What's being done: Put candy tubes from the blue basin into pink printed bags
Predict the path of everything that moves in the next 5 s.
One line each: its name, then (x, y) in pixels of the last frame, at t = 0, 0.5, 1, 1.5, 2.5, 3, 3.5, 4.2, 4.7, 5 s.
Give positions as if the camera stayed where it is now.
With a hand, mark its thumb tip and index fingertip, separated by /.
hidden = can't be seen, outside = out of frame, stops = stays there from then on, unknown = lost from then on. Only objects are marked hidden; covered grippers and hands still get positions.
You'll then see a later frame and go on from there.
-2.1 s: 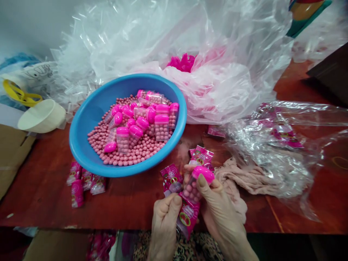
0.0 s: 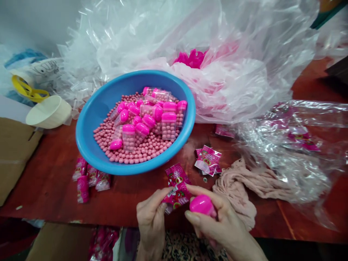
clear candy tube with pink cap: (203, 209) (214, 188) (202, 188) (199, 191) (185, 200) (186, 200) (185, 198) (181, 201) (184, 201) (188, 203)
pink printed bag: (177, 197) (175, 207) (186, 211) (192, 209) (183, 205) (185, 204) (184, 201) (180, 206) (183, 206) (188, 209)
left hand: (168, 197)/(175, 191) (170, 201)/(171, 199) (187, 208)/(186, 208) (185, 216)/(182, 206) (191, 207)/(191, 193) (194, 207)/(195, 194) (188, 202)/(190, 191) (173, 194)/(181, 199) (179, 200)/(185, 197) (181, 197)/(184, 208)
right hand: (184, 206)/(179, 186) (221, 173)/(205, 168) (210, 169)/(198, 167) (212, 170)/(199, 171) (190, 192)/(186, 189) (193, 194)/(189, 194) (193, 192)/(187, 186) (189, 193)/(181, 191) (189, 189)/(182, 183) (193, 188)/(185, 183)

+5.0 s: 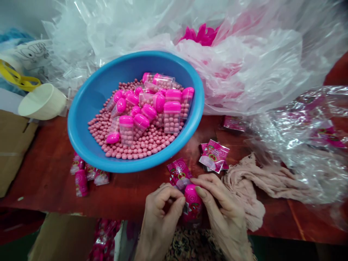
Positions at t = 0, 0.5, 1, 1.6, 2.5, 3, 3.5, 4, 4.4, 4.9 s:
clear candy tube with pink cap: (191, 202) (190, 199) (187, 201) (180, 217) (183, 216) (181, 220) (174, 218) (174, 216) (180, 209) (182, 210)
pink printed bag: (191, 209) (191, 206) (185, 207) (179, 220) (181, 217) (180, 221) (170, 217) (173, 216) (179, 210) (181, 211)
left hand: (183, 195)/(187, 207) (179, 195)/(183, 205) (174, 192)/(178, 199) (182, 214)/(191, 210) (178, 212)/(188, 205) (177, 214)/(186, 212) (168, 213)/(173, 207) (169, 208)/(173, 207) (176, 211)/(179, 204) (175, 209)/(178, 204)
right hand: (197, 186)/(188, 182) (196, 187)/(187, 186) (194, 189)/(184, 184) (192, 207)/(180, 202) (188, 215)/(180, 208) (184, 225)/(175, 212) (177, 220)/(174, 207) (174, 223)/(177, 207) (181, 211)/(175, 201) (182, 213)/(178, 200)

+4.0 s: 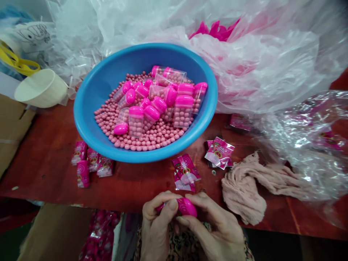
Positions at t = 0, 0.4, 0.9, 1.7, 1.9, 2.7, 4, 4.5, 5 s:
clear candy tube with pink cap: (183, 208) (189, 202) (191, 203) (193, 199) (194, 199) (194, 200) (196, 206) (199, 218) (205, 227)
pink printed bag: (181, 208) (188, 203) (189, 204) (191, 200) (191, 199) (192, 201) (193, 207) (198, 221) (204, 228)
left hand: (177, 200)/(181, 200) (184, 203)/(187, 197) (183, 202)/(187, 196) (179, 194)/(185, 205) (181, 193)/(188, 200) (181, 195)/(188, 205) (180, 205)/(187, 214) (196, 222)/(204, 209) (211, 231)/(212, 217)
right hand: (183, 215)/(185, 200) (188, 204)/(184, 194) (189, 206)/(188, 193) (190, 201)/(190, 195) (190, 200)/(190, 195) (191, 202)/(190, 197) (194, 206)/(191, 200) (198, 208)/(195, 202) (222, 227)/(209, 216)

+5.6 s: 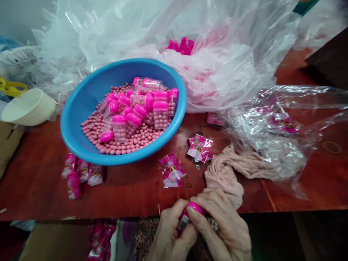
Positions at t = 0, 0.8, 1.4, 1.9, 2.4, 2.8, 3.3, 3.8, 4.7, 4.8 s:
clear candy tube with pink cap: (190, 215) (188, 214) (188, 219) (188, 213) (189, 208) (188, 209) (184, 202) (185, 203) (185, 197) (184, 198)
pink printed bag: (186, 219) (189, 221) (188, 224) (188, 217) (189, 211) (188, 212) (183, 207) (185, 207) (186, 200) (185, 200)
left hand: (197, 223)/(194, 208) (194, 217)/(191, 187) (193, 207)/(189, 195) (184, 203)/(184, 191) (184, 209)/(184, 198) (186, 209)/(185, 198) (182, 193)/(190, 186) (181, 191)/(184, 181) (174, 183)/(188, 179) (173, 182)/(191, 183)
right hand: (195, 211)/(190, 209) (201, 208)/(194, 209) (204, 200)/(198, 203) (196, 201)/(190, 193) (193, 204)/(190, 191) (196, 204)/(185, 191) (191, 201)/(188, 186) (191, 199)/(190, 195) (180, 201)/(177, 191) (181, 202)/(175, 193)

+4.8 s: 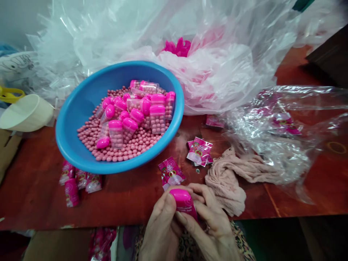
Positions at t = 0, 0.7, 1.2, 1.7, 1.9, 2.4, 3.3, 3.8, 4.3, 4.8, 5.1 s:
clear candy tube with pink cap: (184, 206) (189, 210) (185, 216) (184, 222) (184, 234) (179, 227) (165, 225) (164, 225) (165, 221) (161, 217) (160, 229)
pink printed bag: (185, 209) (190, 213) (188, 220) (186, 228) (183, 240) (177, 230) (164, 227) (163, 227) (164, 223) (159, 221) (158, 233)
left hand: (172, 190)/(190, 190) (180, 198)/(189, 191) (182, 204)/(193, 199) (178, 214)/(191, 206) (189, 237)/(196, 216) (168, 229)/(176, 205) (168, 218)/(176, 207) (161, 212)/(168, 210) (162, 210)/(170, 205) (156, 200)/(168, 201) (161, 202)/(172, 221)
right hand: (180, 210)/(175, 200) (185, 209)/(178, 200) (185, 220)/(179, 203) (188, 238)/(182, 220) (215, 246)/(207, 205) (188, 219)/(178, 213) (177, 214)/(170, 211) (174, 216)/(165, 207) (170, 215)/(166, 207) (178, 200)/(168, 188) (168, 222)/(154, 207)

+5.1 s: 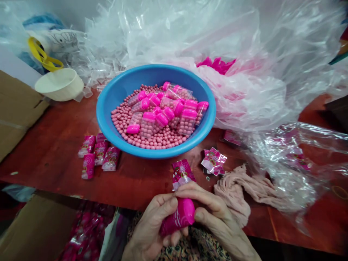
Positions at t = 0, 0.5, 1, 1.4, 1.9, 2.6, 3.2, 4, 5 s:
clear candy tube with pink cap: (179, 217) (182, 208) (184, 204) (185, 205) (182, 207) (185, 208) stops
pink printed bag: (176, 219) (180, 211) (183, 207) (184, 208) (180, 209) (182, 210) (184, 214) stops
left hand: (178, 195)/(185, 214) (188, 214)/(188, 196) (179, 203)/(187, 197) (178, 207)/(182, 197) (175, 205)/(180, 196) (177, 198)/(181, 192) (185, 196)/(186, 190) (183, 192)/(184, 186) (185, 196)/(185, 190)
right hand: (193, 210)/(179, 195) (192, 195)/(186, 197) (191, 198)/(181, 191) (192, 203)/(185, 194) (181, 217)/(181, 191) (182, 217)/(185, 190) (191, 203)/(188, 185) (195, 207)/(190, 196) (194, 198)/(193, 202)

